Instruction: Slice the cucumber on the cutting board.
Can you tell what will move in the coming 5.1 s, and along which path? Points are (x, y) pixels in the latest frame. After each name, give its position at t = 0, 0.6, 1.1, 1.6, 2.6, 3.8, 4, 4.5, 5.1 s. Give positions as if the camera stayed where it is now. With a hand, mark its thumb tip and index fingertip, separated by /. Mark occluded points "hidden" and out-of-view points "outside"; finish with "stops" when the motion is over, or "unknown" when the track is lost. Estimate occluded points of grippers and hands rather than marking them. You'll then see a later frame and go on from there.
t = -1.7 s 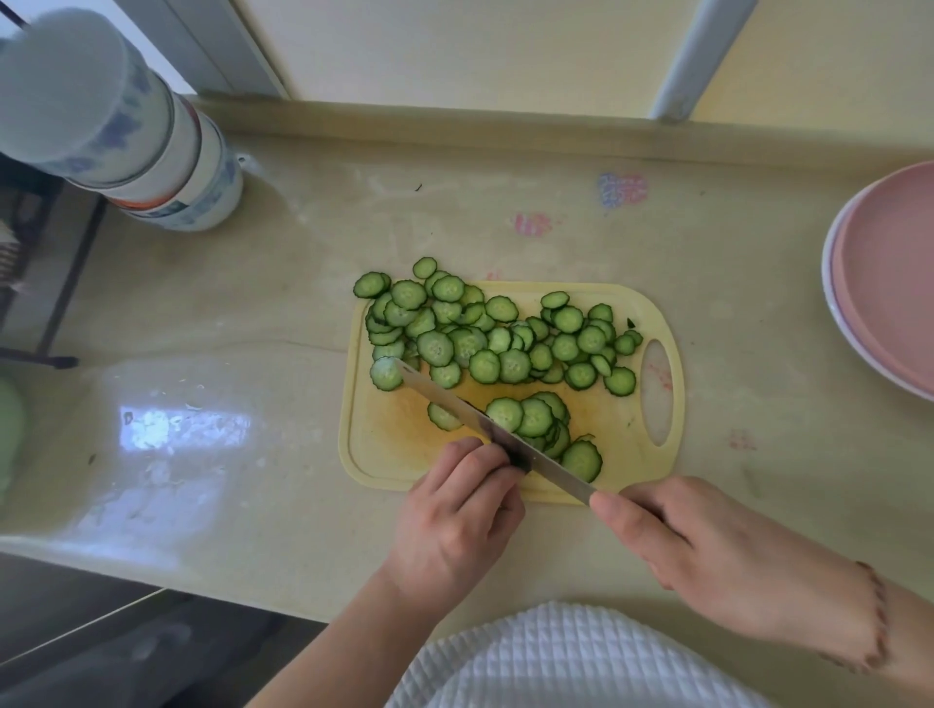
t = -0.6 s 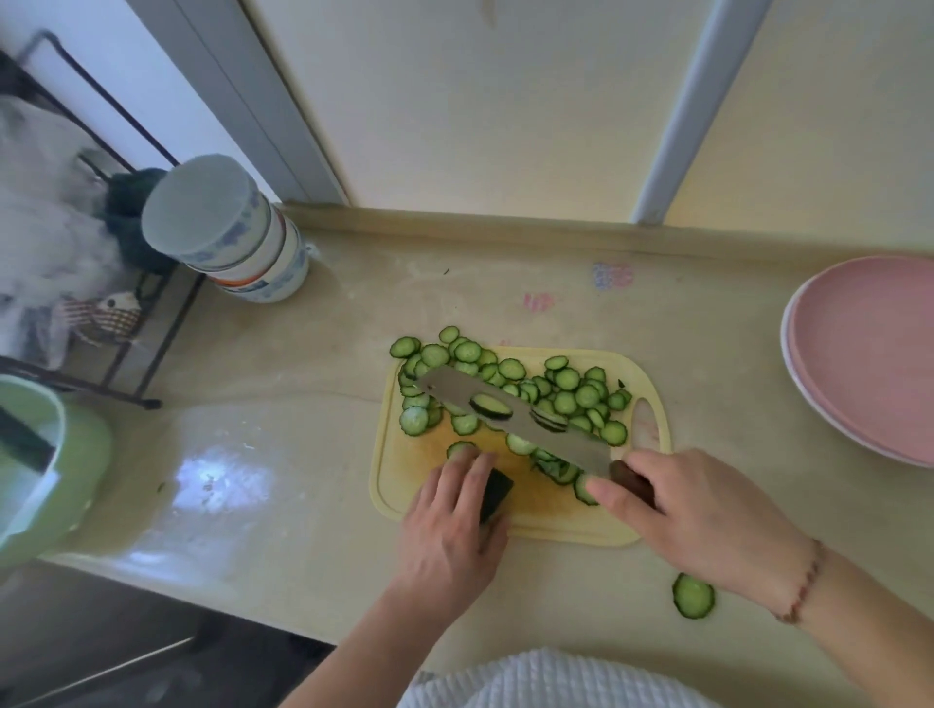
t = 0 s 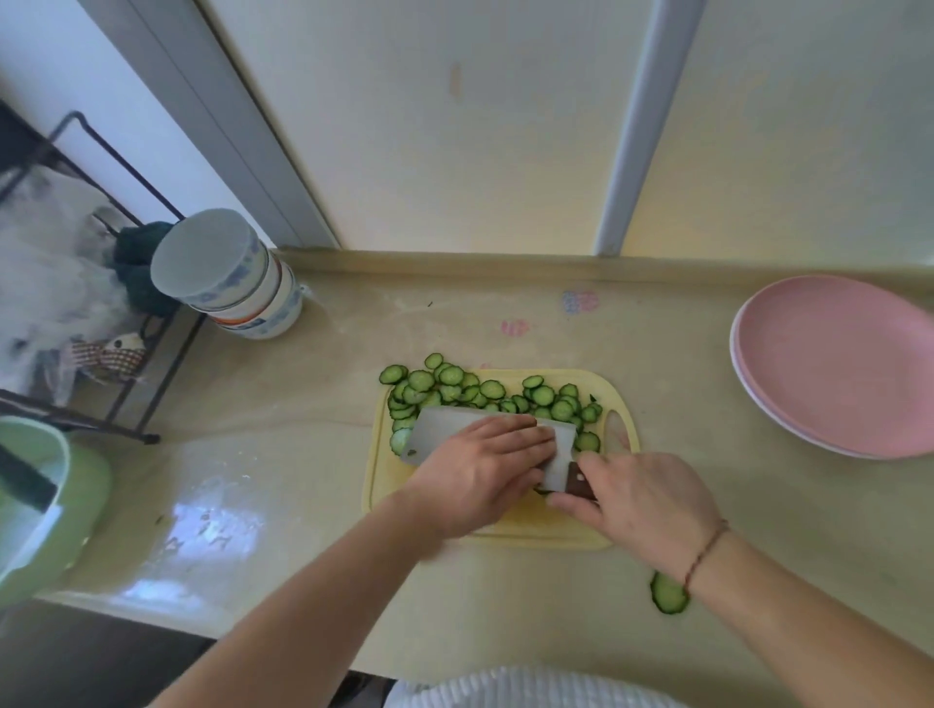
cleaver with wooden handle: (522, 454) (565, 464) (636, 421) (624, 428) (626, 411) (559, 492) (561, 493) (560, 496) (554, 487)
dark green cucumber piece: (454, 511) (436, 509) (436, 509) (436, 509) (436, 509) (438, 505) (460, 509) (496, 510) (503, 498)
bunch of cucumber slices: (485, 422) (459, 398) (533, 464) (533, 443) (509, 423) stops
left hand: (537, 468)/(548, 440) (463, 417)/(469, 404) (532, 512)/(545, 458) (510, 460)/(545, 442) (574, 497)/(555, 470) (460, 510)/(439, 475) (469, 524)/(462, 478) (523, 510)/(528, 495) (513, 499)/(518, 479)
right hand: (545, 500)/(586, 479) (615, 510)/(668, 516) (684, 493)/(749, 518) (673, 501)/(736, 527) (671, 483)/(733, 515) (627, 538)/(678, 578) (625, 539)/(675, 576) (622, 533)/(670, 578) (613, 523)/(659, 571)

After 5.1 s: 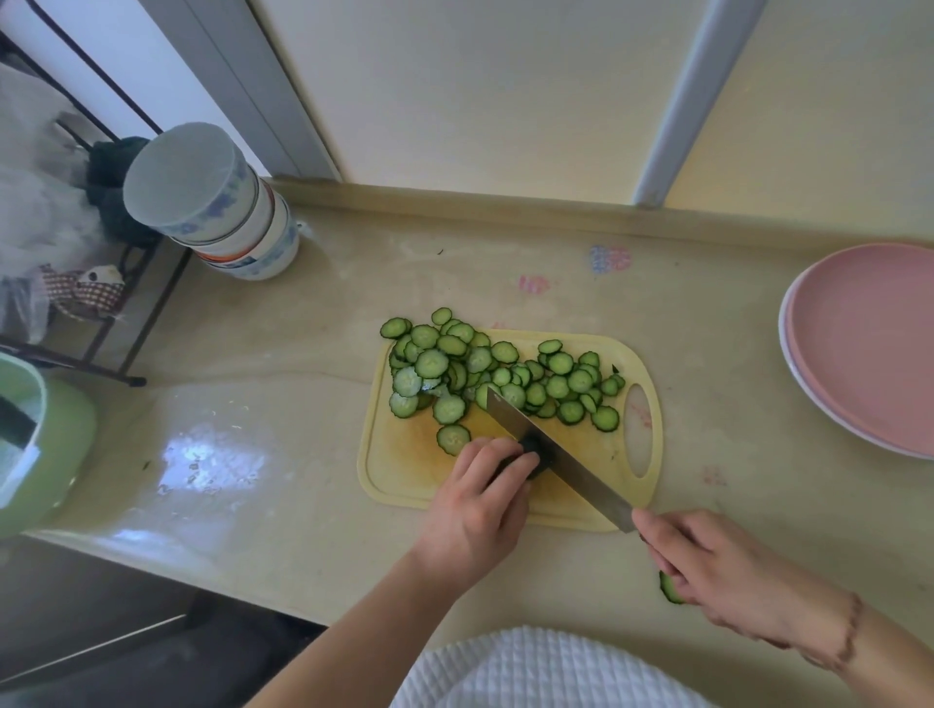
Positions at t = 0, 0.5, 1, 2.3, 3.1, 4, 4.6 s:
cleaver with wooden handle: (566, 467) (574, 467) (564, 468) (555, 457) (555, 456) (554, 457) (546, 460)
dark green cucumber piece: (508, 470) (516, 479) (514, 480) (517, 479) (515, 482) stops
left hand: (518, 474)/(526, 453) (528, 489)/(540, 468) (522, 478)/(534, 457) (522, 479)/(531, 462) stops
right hand: (630, 513)/(676, 567) (655, 528)/(717, 565) (646, 523)/(706, 574) (630, 507)/(697, 550) (631, 512)/(695, 556) (629, 508)/(692, 560) (605, 509)/(655, 559)

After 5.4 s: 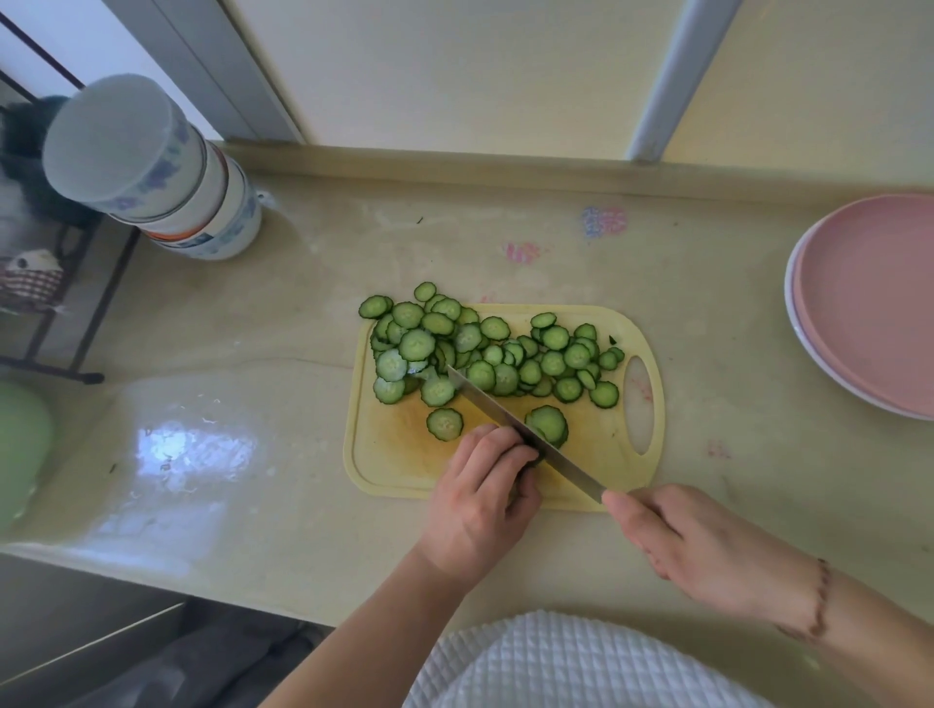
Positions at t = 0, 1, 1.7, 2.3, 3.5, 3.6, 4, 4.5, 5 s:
cleaver with wooden handle: (536, 442) (536, 444) (555, 450) (549, 441) (552, 451) (548, 451) (534, 449) (547, 452) (547, 452)
right hand: (605, 496)/(659, 542) (604, 497)/(658, 546) (641, 514)/(706, 560) (629, 500)/(683, 548) (634, 508)/(692, 561) (630, 512)/(685, 563) (601, 501)/(651, 547) (626, 508)/(682, 560) (629, 515)/(688, 569)

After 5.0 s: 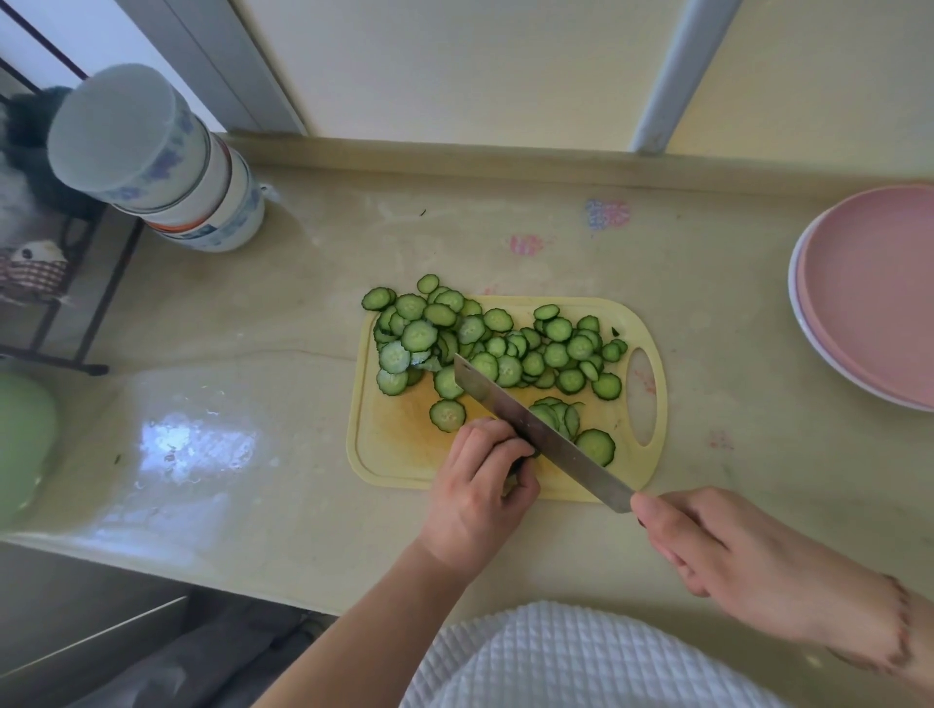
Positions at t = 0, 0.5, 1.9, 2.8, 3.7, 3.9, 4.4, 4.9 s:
cleaver with wooden handle: (550, 441) (532, 436) (543, 438) (534, 440) stops
right hand: (632, 503)/(691, 557) (602, 492)/(650, 544) (624, 494)/(680, 548) (602, 498)/(655, 547) (590, 495)/(634, 546) (606, 503)/(662, 555) (596, 497)/(647, 554) (608, 502)/(661, 555)

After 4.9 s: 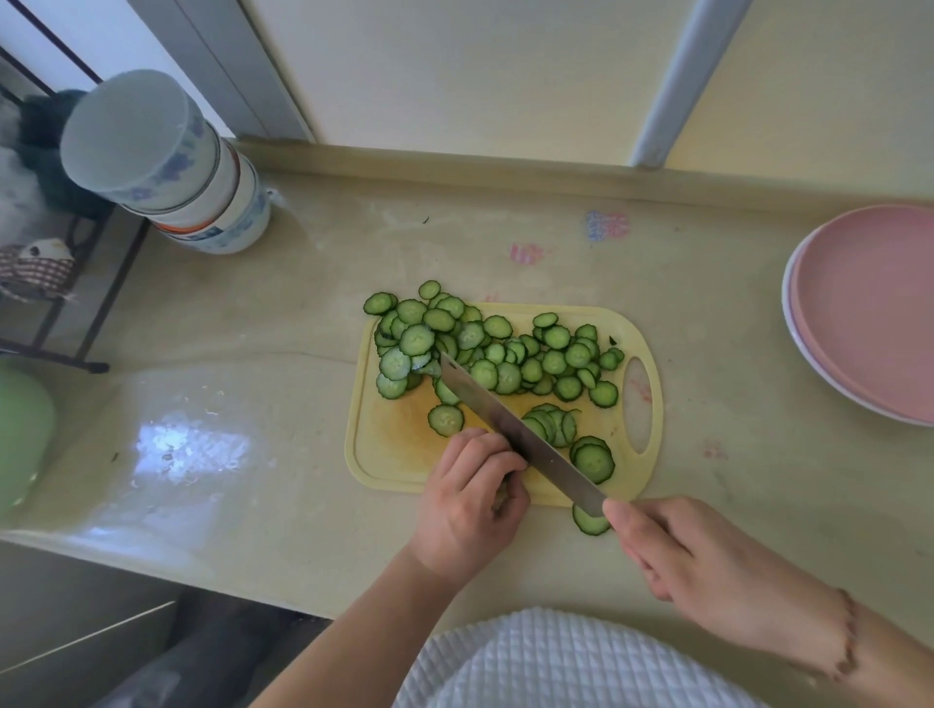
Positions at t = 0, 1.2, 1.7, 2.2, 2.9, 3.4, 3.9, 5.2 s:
cleaver with wooden handle: (530, 442) (533, 415) (608, 433) (607, 467) (588, 430) (571, 448) (556, 452) (530, 449)
dark green cucumber piece: (501, 486) (509, 488) (477, 482) (460, 477) (477, 486) (483, 478) (497, 465) (496, 470)
left hand: (507, 463)/(513, 460) (515, 466)/(518, 461) (494, 471)/(489, 453) (486, 469)/(468, 442) (498, 475)/(483, 456) (505, 475)/(482, 449) (512, 468)/(506, 446) (511, 458)/(503, 444)
right hand: (603, 506)/(655, 560) (595, 462)/(640, 514) (688, 482)/(756, 482) (695, 505)/(746, 496) (672, 477)/(734, 484) (649, 488)/(720, 517) (634, 491)/(704, 514) (604, 496)/(663, 538)

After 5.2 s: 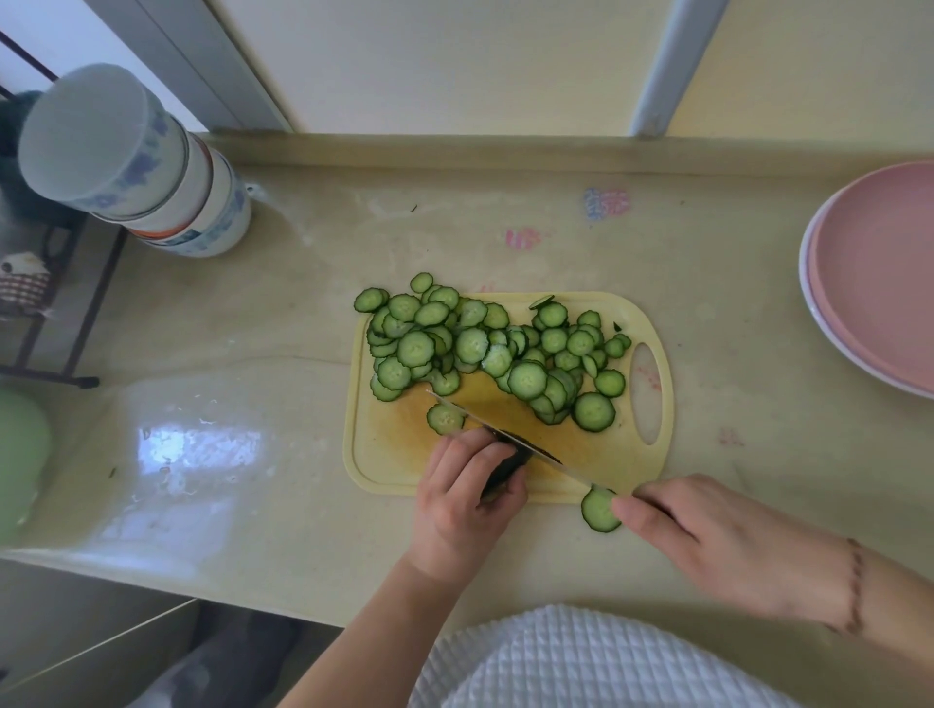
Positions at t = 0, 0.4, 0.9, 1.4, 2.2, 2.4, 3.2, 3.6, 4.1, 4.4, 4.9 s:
cleaver with wooden handle: (533, 450) (540, 450) (543, 451) (535, 449) (523, 443) (525, 445) (501, 438) (491, 442) (508, 421) (512, 441) (490, 442)
right hand: (613, 499)/(678, 539) (628, 494)/(704, 527) (634, 496)/(716, 525) (629, 486)/(707, 515) (612, 482)/(695, 501) (619, 485)/(701, 501) (578, 456)/(649, 483) (569, 463)/(638, 492) (595, 453)/(674, 469) (606, 477)/(684, 491) (567, 467)/(639, 495)

